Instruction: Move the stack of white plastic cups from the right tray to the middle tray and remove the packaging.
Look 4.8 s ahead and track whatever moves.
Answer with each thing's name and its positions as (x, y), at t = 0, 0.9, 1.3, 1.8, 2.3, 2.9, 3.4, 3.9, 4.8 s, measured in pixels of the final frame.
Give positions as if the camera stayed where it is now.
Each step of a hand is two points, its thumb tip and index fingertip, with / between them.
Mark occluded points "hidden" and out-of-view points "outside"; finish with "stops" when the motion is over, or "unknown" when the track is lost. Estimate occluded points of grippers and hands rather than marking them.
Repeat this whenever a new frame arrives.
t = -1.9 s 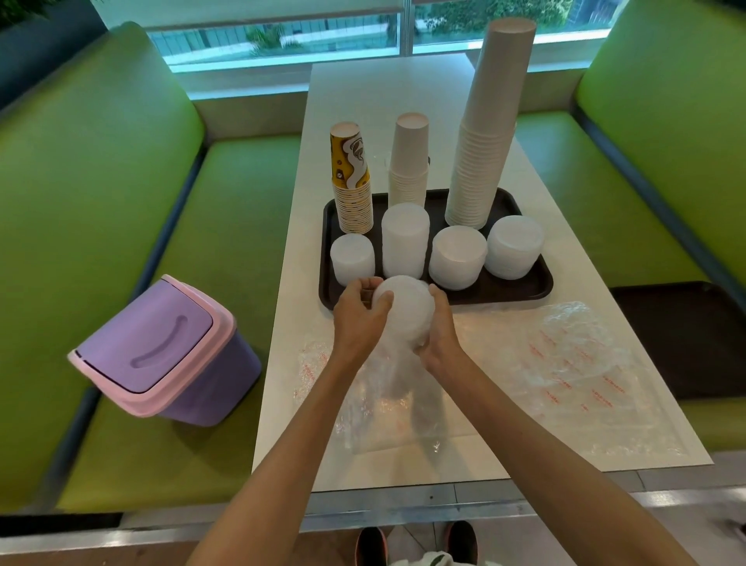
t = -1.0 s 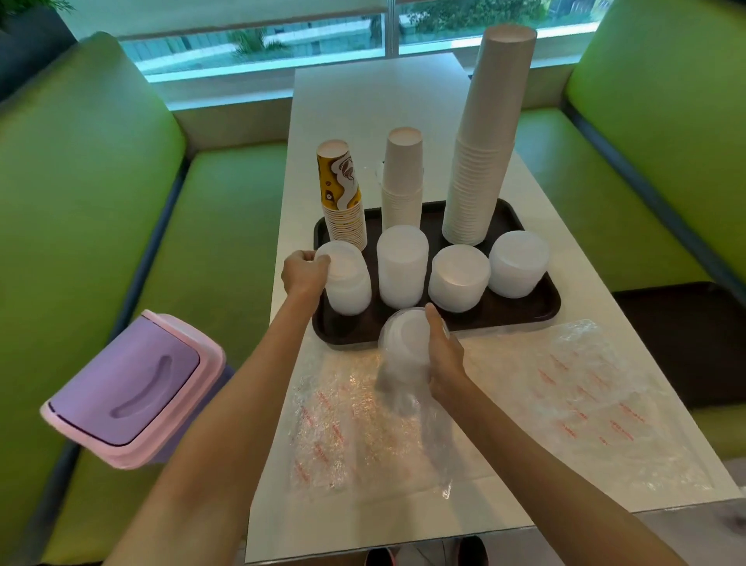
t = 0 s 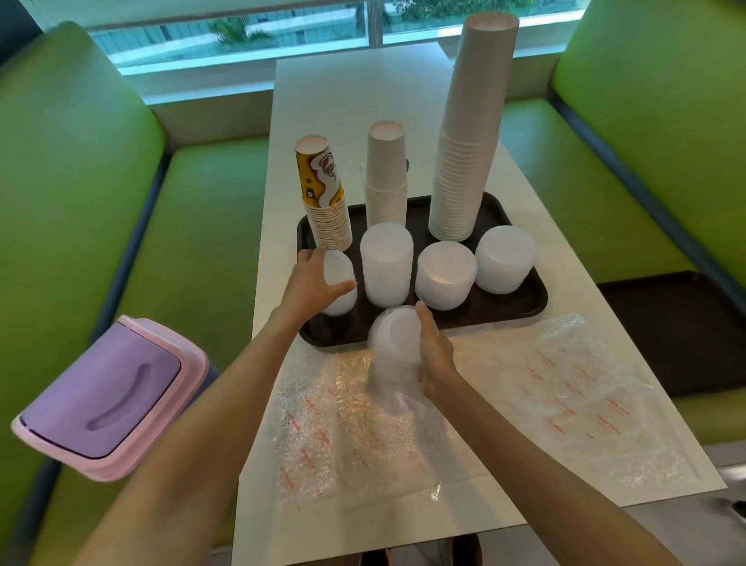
clear plastic sleeve: (396, 371) (387, 374) (387, 385) (389, 388) (384, 375) (392, 368) (395, 366) (396, 367) (379, 390)
white plastic lid: (399, 335) (385, 332) (384, 345) (387, 347) (363, 316) (330, 266) (332, 265) (332, 267) (326, 271)
white plastic lid: hidden hidden hidden hidden hidden (395, 334) (398, 333) (398, 333) (379, 351)
left hand: (356, 281)/(324, 241) (382, 328)/(364, 308) (384, 341)/(366, 315) (378, 339)/(371, 319) (343, 308)/(338, 303) (311, 256)/(304, 258) (355, 270)/(317, 237) (350, 268)/(319, 235) (376, 352)/(367, 324)
right hand: (416, 305)/(417, 326) (403, 308)/(389, 319) (397, 313)/(384, 325) (402, 318)/(387, 329) (391, 307)/(383, 324) (407, 306)/(396, 319) (413, 305)/(397, 317) (416, 304)/(398, 314) (391, 322)/(379, 333)

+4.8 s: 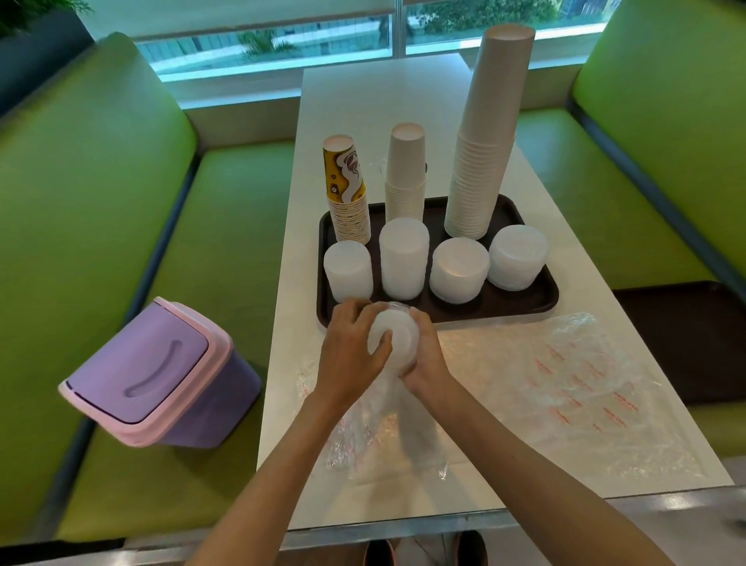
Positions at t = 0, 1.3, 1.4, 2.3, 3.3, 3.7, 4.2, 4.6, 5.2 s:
clear plastic sleeve: (392, 373) (391, 379) (390, 378) (382, 352) (392, 349) (396, 351) (397, 349) (388, 355) (385, 368)
white plastic lid: (393, 336) (392, 343) (390, 342) (345, 259) (350, 251) (349, 251) (352, 253) (345, 252) (345, 252)
white plastic lid: hidden hidden hidden (384, 322) (394, 319) (398, 321) (399, 319) (393, 322) (385, 335)
left hand: (390, 335)/(383, 309) (391, 336)/(384, 308) (389, 334)/(380, 310) (329, 248)/(321, 252) (373, 257)/(337, 225) (369, 267)/(337, 227) (371, 268)/(336, 224) (385, 302)/(381, 284) (384, 331)/(374, 299)
right hand: (405, 310)/(394, 320) (399, 313)/(389, 326) (395, 310)/(386, 326) (389, 293)/(376, 302) (404, 288)/(385, 295) (411, 292)/(395, 302) (411, 287)/(394, 300) (406, 288)/(380, 299) (396, 300)/(379, 313)

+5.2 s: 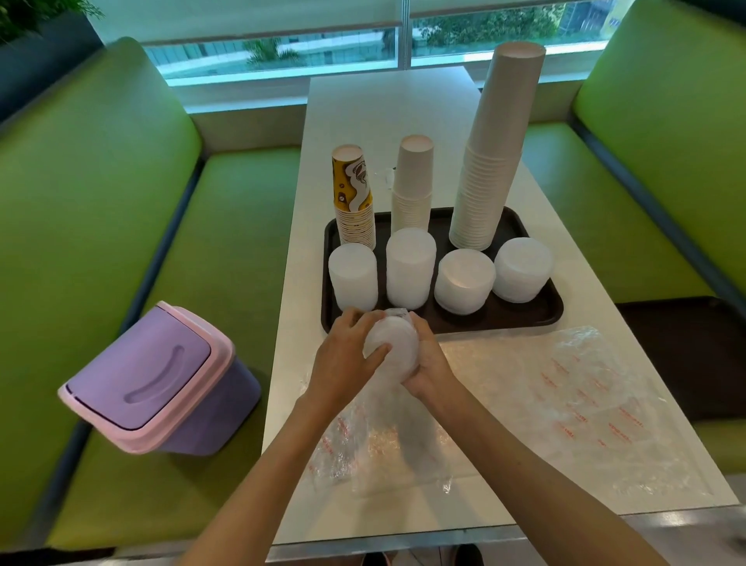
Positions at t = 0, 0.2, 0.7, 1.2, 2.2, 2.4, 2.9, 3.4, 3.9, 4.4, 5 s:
clear plastic sleeve: (390, 378) (389, 380) (389, 378) (388, 371) (390, 353) (395, 350) (394, 349) (399, 350) (392, 352) (391, 346) (393, 342)
white plastic lid: (392, 345) (390, 346) (389, 344) (391, 337) (350, 247) (354, 256) (356, 257) (355, 255) (355, 255) (355, 255) hidden
white plastic lid: hidden hidden hidden hidden (392, 326) (397, 323) (395, 321) (404, 322) (392, 326) (391, 307) (350, 245)
left hand: (390, 341)/(380, 309) (390, 342)/(380, 310) (383, 328)/(376, 317) (383, 318)/(375, 304) (334, 236)/(326, 238) (339, 242)/(332, 247) (379, 257)/(349, 230) (383, 257)/(373, 238) (390, 311)/(385, 290) (379, 288)/(374, 283) (328, 235)/(328, 235)
right hand: (402, 310)/(385, 322) (400, 311)/(385, 324) (408, 307)/(381, 321) (400, 304)/(381, 314) (405, 297)/(389, 304) (403, 292)/(391, 303) (411, 293)/(394, 300) (420, 295)/(397, 301) (407, 299)/(384, 303) stops

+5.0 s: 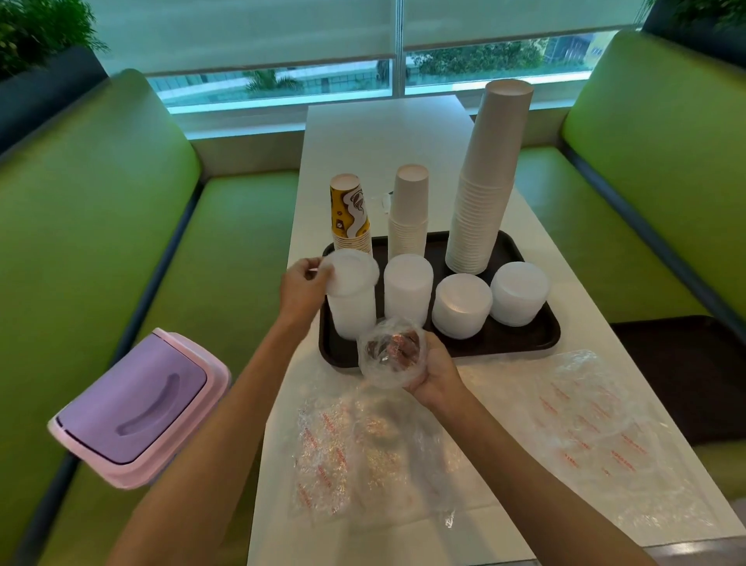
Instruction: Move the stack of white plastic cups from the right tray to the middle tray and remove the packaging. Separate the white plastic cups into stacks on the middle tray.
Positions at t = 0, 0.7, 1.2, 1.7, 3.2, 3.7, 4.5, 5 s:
clear plastic sleeve: (392, 369) (400, 368) (404, 369) (409, 368) (398, 350) (393, 368) stops
left hand: (327, 262)/(327, 262) (357, 264)/(335, 245) (372, 288)/(354, 252) (375, 296)/(359, 252) (357, 339)/(353, 328) (341, 320)/(364, 341) (296, 345)/(314, 360) (287, 336)/(272, 331)
right hand: (401, 328)/(388, 328) (411, 328)/(399, 330) (410, 329)/(404, 330) (440, 330)/(413, 330) (429, 335)/(451, 310) (421, 346)/(436, 364) (465, 310)/(458, 332) (435, 313)/(427, 305)

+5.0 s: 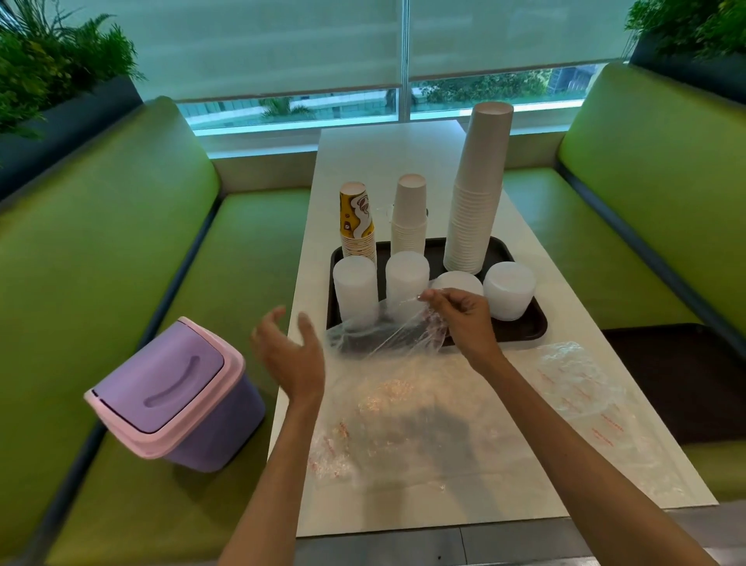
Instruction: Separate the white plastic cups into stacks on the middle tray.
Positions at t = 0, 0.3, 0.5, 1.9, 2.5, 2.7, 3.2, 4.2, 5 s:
clear plastic sleeve: (390, 338) (407, 345) (403, 336) (433, 346) (470, 353) (465, 351) (456, 365) (453, 379) (452, 405)
left hand: (301, 312)/(287, 310) (401, 312)/(400, 311) (379, 297)/(383, 299) (418, 287)/(410, 262) (410, 268)/(421, 280) (399, 273)/(409, 282) (378, 305)/(389, 312) (367, 311)/(375, 328) (369, 374)/(373, 380)
right hand: (428, 293)/(421, 287) (415, 291)/(404, 292) (435, 300)/(422, 304) (455, 282)/(450, 279) (540, 294)/(513, 311) (554, 289)/(511, 309) (517, 309)/(516, 314) (518, 323)/(519, 308) (511, 356)/(520, 325)

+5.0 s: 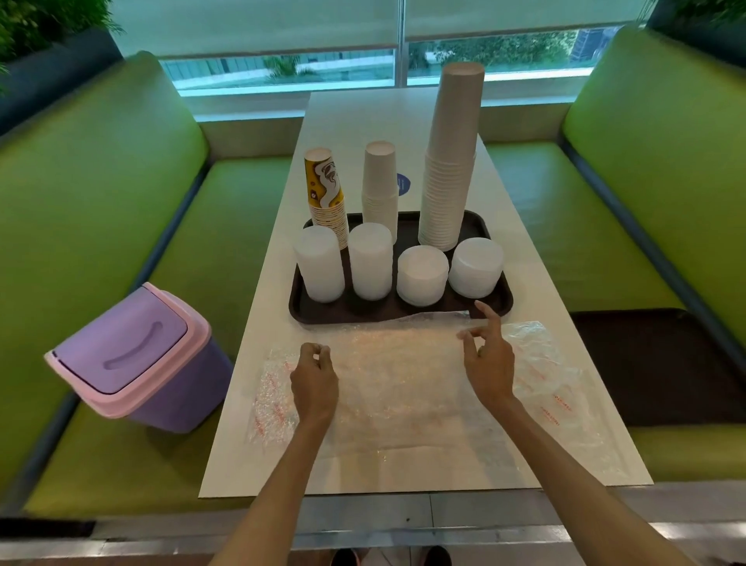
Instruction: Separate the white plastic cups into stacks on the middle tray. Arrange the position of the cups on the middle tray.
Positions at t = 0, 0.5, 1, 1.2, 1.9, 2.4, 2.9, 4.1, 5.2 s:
clear plastic sleeve: (402, 379) (395, 387) (387, 388) (386, 388) (388, 390) (398, 385) stops
left hand: (322, 346)/(326, 352) (321, 362)/(310, 359) (337, 363)/(333, 344) (349, 369)/(343, 342) (356, 374)/(346, 346) (357, 374)/(351, 344) (361, 366)/(355, 345) (375, 244)/(377, 244) (337, 257)/(320, 216)
right hand: (467, 334)/(479, 303) (455, 357)/(456, 322) (357, 362)/(358, 334) (361, 362)/(364, 338) (409, 370)/(416, 338) (441, 366)/(454, 333) (420, 348)/(416, 343) (430, 245)/(425, 244) (360, 267)/(366, 220)

